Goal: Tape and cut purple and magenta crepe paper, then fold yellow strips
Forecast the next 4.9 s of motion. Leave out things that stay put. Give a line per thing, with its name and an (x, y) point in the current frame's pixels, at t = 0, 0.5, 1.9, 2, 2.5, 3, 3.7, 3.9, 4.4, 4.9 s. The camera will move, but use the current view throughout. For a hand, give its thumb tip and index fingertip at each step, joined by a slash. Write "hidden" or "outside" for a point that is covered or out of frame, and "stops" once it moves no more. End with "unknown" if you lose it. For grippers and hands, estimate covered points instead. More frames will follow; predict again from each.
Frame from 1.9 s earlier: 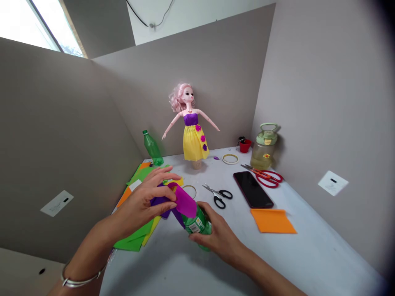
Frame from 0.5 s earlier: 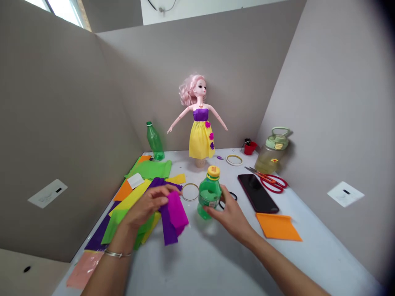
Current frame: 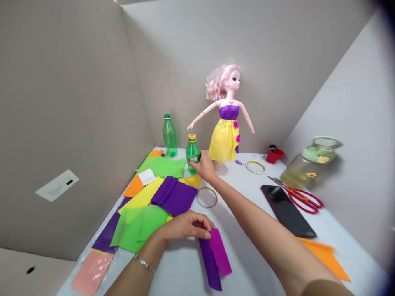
left hand: (214, 240)/(210, 236) (212, 236)/(208, 235) (218, 243)/(218, 243) (217, 242)/(218, 243) (218, 238)/(216, 241) (217, 238)/(217, 244) (219, 242)/(218, 246) (217, 242)/(217, 244) (217, 242)/(217, 244) (217, 233)/(216, 236)
right hand: (190, 162)/(196, 154) (189, 157)/(196, 151) (219, 239)/(219, 244) (220, 237)/(220, 244) (219, 236)/(220, 243) (220, 241)/(219, 244) (221, 240)/(220, 243) (221, 240)/(219, 244) (221, 240)/(219, 244) (220, 235)/(219, 230)

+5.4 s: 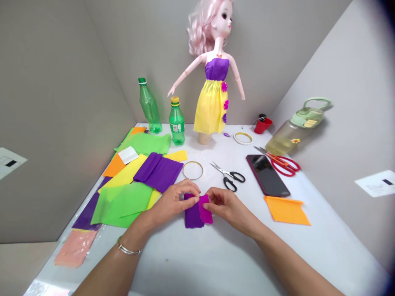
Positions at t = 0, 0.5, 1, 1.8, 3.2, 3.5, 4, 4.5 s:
purple and magenta crepe paper piece: (198, 211) (195, 222) stops
left hand: (200, 199)/(200, 202) (198, 205)/(196, 207) (197, 202)/(195, 207) stops
right hand: (202, 204)/(206, 207) (201, 212)/(206, 213) (205, 213)/(209, 217) (202, 220)/(205, 222) (205, 213)/(204, 214) (205, 214)/(204, 214) (204, 213)/(203, 214) (203, 213)/(198, 212)

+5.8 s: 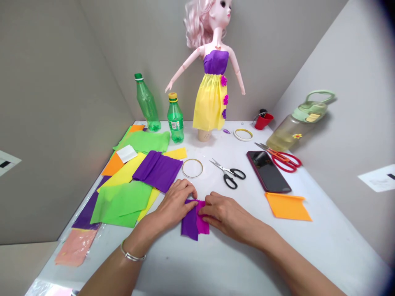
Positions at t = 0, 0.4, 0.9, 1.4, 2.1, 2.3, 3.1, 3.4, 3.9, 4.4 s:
left hand: (195, 201)/(196, 199) (192, 200)/(199, 187) (193, 201)/(198, 185) (192, 201)/(197, 185) (193, 198)/(198, 185) (194, 199)/(198, 186) (194, 200)/(198, 186) (196, 200)/(198, 186) (186, 177)/(188, 176) (191, 203)/(194, 200)
right hand: (204, 216)/(202, 220) (191, 235)/(186, 233) (186, 250)/(182, 234) (183, 252)/(180, 221) (174, 253)/(179, 211) (174, 261)/(178, 217) (202, 212)/(204, 218) (202, 215)/(207, 222) (204, 214)/(208, 218) (204, 212)/(206, 215)

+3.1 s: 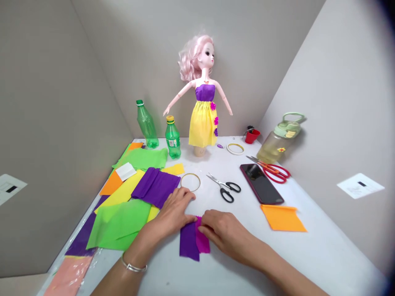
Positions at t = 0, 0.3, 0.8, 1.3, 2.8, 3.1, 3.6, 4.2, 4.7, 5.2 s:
left hand: (194, 217)/(196, 202) (195, 217)/(196, 202) (185, 194)/(186, 192) (190, 220)/(193, 217) (190, 220)/(193, 218) (189, 221)/(193, 219) (198, 219)/(194, 220) (193, 217)/(195, 220) stops
right hand: (201, 229)/(203, 236) (201, 233)/(207, 240) (204, 231)/(208, 236) (203, 229)/(206, 233) (204, 223)/(202, 224) (205, 221)/(203, 223) (206, 221)/(203, 223) (206, 221)/(204, 224) (207, 220)/(205, 223) (205, 224)/(203, 227)

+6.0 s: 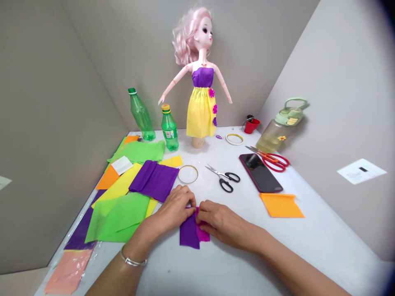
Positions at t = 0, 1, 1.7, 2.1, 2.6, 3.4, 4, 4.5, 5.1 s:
thin roll of tape: (188, 173) (188, 173) (188, 173) (188, 173) (188, 173) (188, 173) (188, 171) (174, 160) (173, 161)
left hand: (193, 207)/(194, 209) (196, 212)/(199, 212) (198, 225)/(198, 213) (199, 233)/(198, 213) (197, 236)/(199, 213) (183, 188)/(186, 186) (184, 181)/(188, 182) (173, 173)/(176, 172) (172, 173)/(175, 173)
right hand: (204, 225)/(201, 229) (209, 213)/(209, 221) (206, 230)/(210, 235) (208, 245)/(214, 239) (209, 206)/(215, 209) (208, 203)/(215, 210) (209, 197)/(208, 201) (194, 190)/(190, 194) (189, 196)/(190, 201)

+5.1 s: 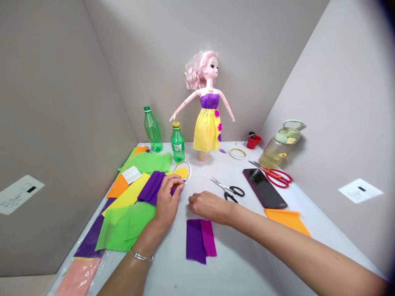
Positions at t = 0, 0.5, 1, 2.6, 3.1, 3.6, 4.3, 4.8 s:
thin roll of tape: (182, 173) (182, 172) (184, 174) (194, 182) (197, 183) (196, 181) stops
black-handled scissors: (228, 190) (228, 190) (228, 190) (228, 190) (228, 190) (228, 190) (220, 199) (216, 211)
left hand: (181, 184)/(184, 184) (182, 184)/(184, 184) (182, 185)/(185, 185) (192, 192)/(193, 193) (195, 192)/(192, 191) (192, 188)/(188, 191) (191, 189)/(190, 190) (189, 186)/(190, 189)
right hand: (196, 208)/(196, 213) (203, 184)/(202, 182) (201, 183)/(201, 177) unknown

